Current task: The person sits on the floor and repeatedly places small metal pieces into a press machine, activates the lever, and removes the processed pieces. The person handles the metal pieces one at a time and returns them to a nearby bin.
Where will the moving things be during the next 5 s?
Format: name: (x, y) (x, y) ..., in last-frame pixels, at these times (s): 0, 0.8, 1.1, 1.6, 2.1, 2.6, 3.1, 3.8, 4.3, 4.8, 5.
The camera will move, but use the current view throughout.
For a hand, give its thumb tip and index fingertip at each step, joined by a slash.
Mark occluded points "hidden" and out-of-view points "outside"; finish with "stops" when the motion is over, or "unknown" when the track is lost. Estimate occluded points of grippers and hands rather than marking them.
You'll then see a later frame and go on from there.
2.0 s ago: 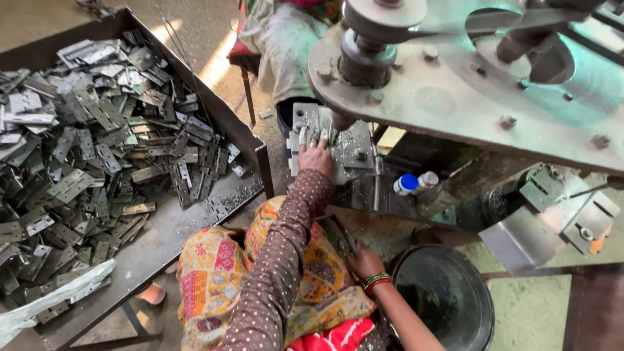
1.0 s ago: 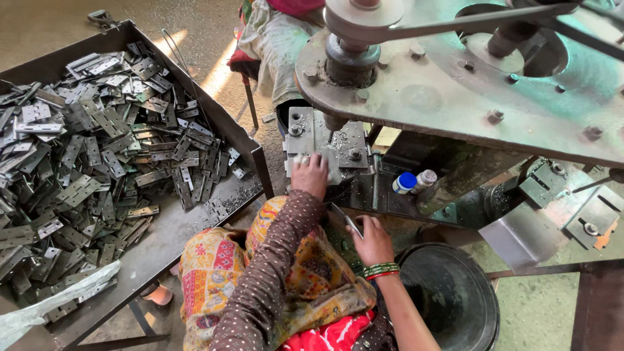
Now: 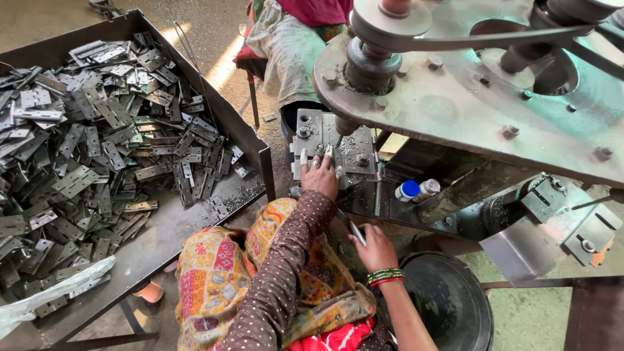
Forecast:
metal press lever handle: (356, 232) (352, 238) (350, 241) (352, 249) (352, 242) (365, 242) (369, 238) (367, 250) (375, 254) stops
small steel hinge: (329, 156) (328, 149) (328, 146) (330, 140) (329, 136) (276, 171) hidden hidden (233, 211) stops
small steel hinge: hidden hidden hidden hidden hidden hidden (181, 194) (349, 223) (367, 235) stops
left hand: (333, 174)/(330, 168) (330, 170)/(330, 165) (331, 172)/(330, 169) (333, 167)/(332, 167) (333, 165)/(331, 164) (297, 177)/(295, 166) (190, 195)/(177, 188) (337, 229)/(337, 218) (345, 253)/(343, 228) (353, 253)/(350, 230) (350, 253)/(347, 230)
right hand: (352, 235)/(363, 230) (353, 250)/(362, 243) (348, 253)/(358, 247) (349, 256)/(359, 253) (354, 255)/(363, 246) (357, 251)/(372, 246) (361, 252)/(376, 243) (361, 240)/(360, 218) (375, 235)/(370, 224) stops

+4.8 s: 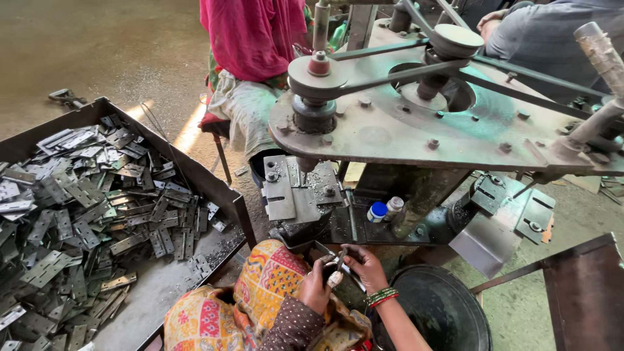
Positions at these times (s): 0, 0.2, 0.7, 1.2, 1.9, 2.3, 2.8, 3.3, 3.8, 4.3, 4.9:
metal press lever handle: (351, 274) (351, 276) (354, 276) (351, 277) (333, 259) (332, 259) (334, 273) (334, 258) (333, 270) (334, 268) (333, 259)
small steel hinge: (340, 259) (338, 262) (341, 264) (332, 257) (284, 210) (297, 194) (295, 187) (296, 180) (292, 188) (292, 167) (298, 213)
left hand: (328, 281)/(322, 259) (326, 282)/(319, 259) (322, 276)/(315, 253) (321, 265)/(315, 251) (304, 227)/(293, 213) (309, 216)/(302, 206) (304, 206)/(300, 201) (300, 200)/(298, 197) (301, 209)/(299, 205) (298, 198)/(298, 195) (307, 225)/(308, 218)
right hand: (345, 258)/(344, 247) (344, 258)/(343, 248) (348, 258)/(345, 249) (345, 254)/(340, 246) (330, 274)/(341, 258) (334, 280)/(344, 266) (334, 284)/(342, 275) (335, 277)/(346, 270) (334, 283)/(343, 275) (332, 282)/(340, 275) (333, 261)/(342, 248)

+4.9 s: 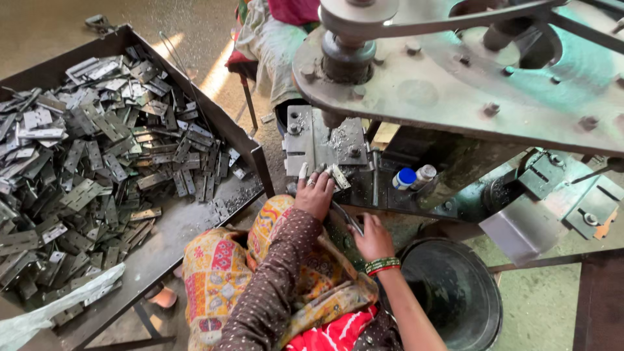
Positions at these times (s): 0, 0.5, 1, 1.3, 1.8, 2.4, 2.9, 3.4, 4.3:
small steel hinge: (321, 173) (314, 160) (321, 150) (321, 145) (323, 148) (321, 137) (323, 128) (210, 177) hidden
left hand: (329, 186)/(331, 179) (314, 177)/(311, 155) (329, 170)/(325, 164) (325, 165)/(324, 158) (327, 169)/(326, 165) (325, 162)/(325, 159) (327, 161)/(324, 161) (227, 180)/(209, 175) (220, 188)/(212, 186)
right hand: (352, 227)/(364, 214) (350, 227)/(360, 218) (348, 236)/(363, 227) (352, 236)/(364, 230) (351, 247)/(362, 239) (351, 243)/(363, 236) (351, 252)/(361, 247) (358, 244)/(374, 237) (352, 241)/(368, 235)

